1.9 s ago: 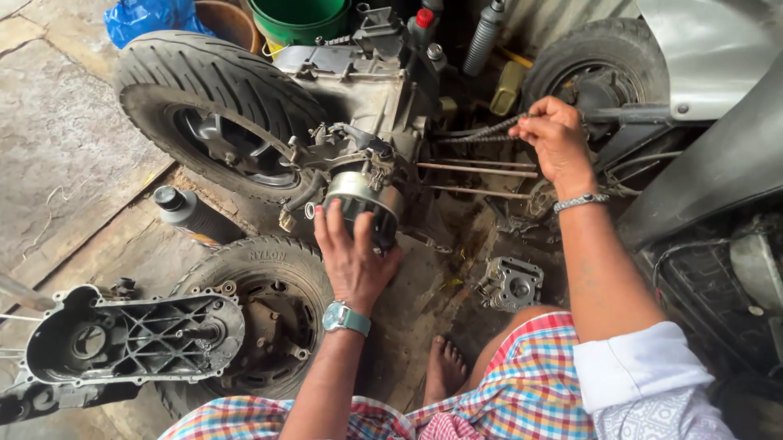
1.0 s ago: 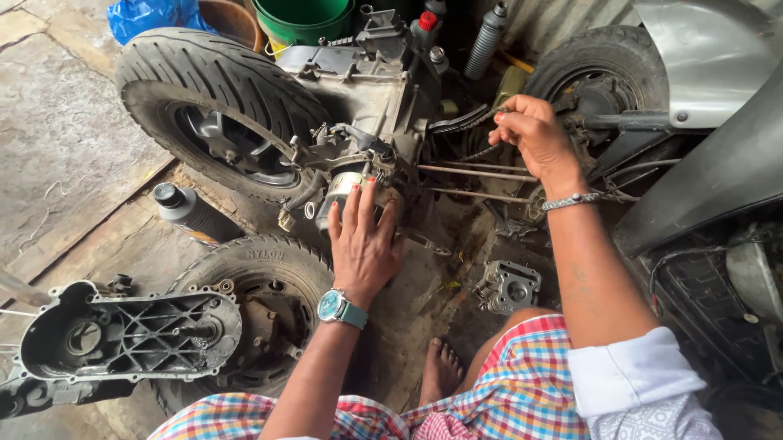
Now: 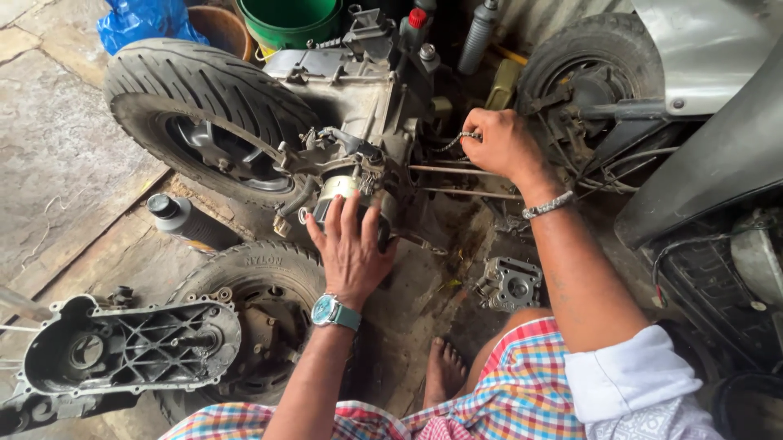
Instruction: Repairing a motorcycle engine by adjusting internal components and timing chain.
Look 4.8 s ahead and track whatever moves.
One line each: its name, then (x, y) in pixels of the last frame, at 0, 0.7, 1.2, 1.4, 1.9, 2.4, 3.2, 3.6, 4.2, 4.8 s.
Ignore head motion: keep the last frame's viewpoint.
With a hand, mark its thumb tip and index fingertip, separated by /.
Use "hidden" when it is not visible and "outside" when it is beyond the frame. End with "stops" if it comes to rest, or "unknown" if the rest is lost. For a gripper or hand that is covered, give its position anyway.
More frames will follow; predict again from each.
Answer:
left hand: (395, 241)/(369, 207) (396, 237)/(367, 204) (314, 205)/(306, 196) (401, 238)/(363, 198) (329, 205)/(318, 202) (384, 232)/(343, 193) (354, 206)/(306, 196) (391, 238)/(341, 196) (390, 234)/(357, 198) (334, 212)/(310, 206)

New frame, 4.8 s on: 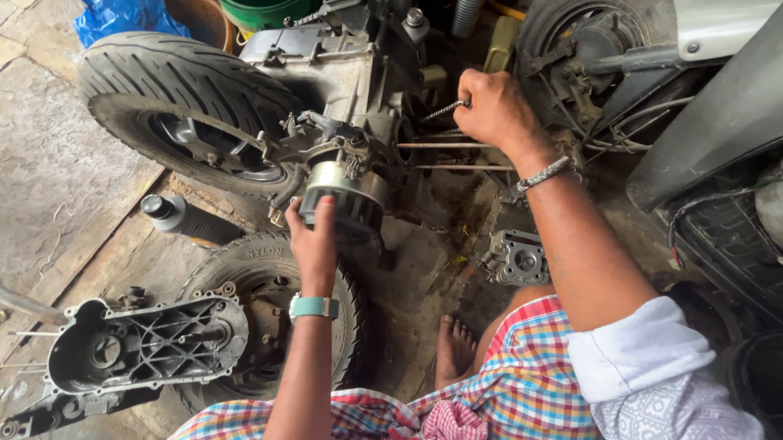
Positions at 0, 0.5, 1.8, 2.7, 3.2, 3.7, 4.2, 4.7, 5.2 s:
metal timing chain: (443, 119) (448, 113) (453, 118) (465, 128) (441, 126) (440, 126) (452, 107) (467, 93) (461, 104)
left hand: (325, 201)/(302, 197) (366, 215)/(311, 190) (283, 212)/(316, 210) (328, 201)/(299, 202) (328, 202)/(299, 203) (331, 203)/(301, 205) (329, 203)/(302, 206) (288, 207)/(335, 209) (379, 216)/(302, 195)
right hand: (465, 102)/(468, 100) (480, 92)/(481, 98) (474, 106)/(476, 105) (492, 114)/(496, 118) (465, 125)/(463, 121) (459, 126)/(463, 127) (458, 72)/(459, 85) (499, 55)/(501, 47) (494, 66)/(492, 67)

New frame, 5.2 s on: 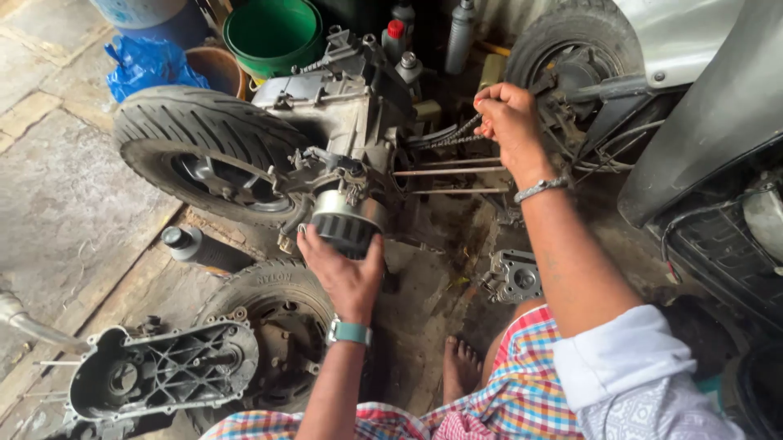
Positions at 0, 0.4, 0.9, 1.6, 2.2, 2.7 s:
metal timing chain: (450, 134) (461, 121) (453, 144) (457, 122) (449, 129) (456, 117)
left hand: (378, 240)/(305, 222) (378, 241)/(303, 226) (298, 233)/(353, 240) (383, 242)/(297, 237) (303, 231)/(334, 239) (381, 244)/(298, 223)
right hand: (478, 100)/(477, 101) (503, 78)/(504, 78) (476, 130)/(490, 137) (498, 92)/(490, 99) (484, 98)/(471, 107) (495, 86)/(488, 93)

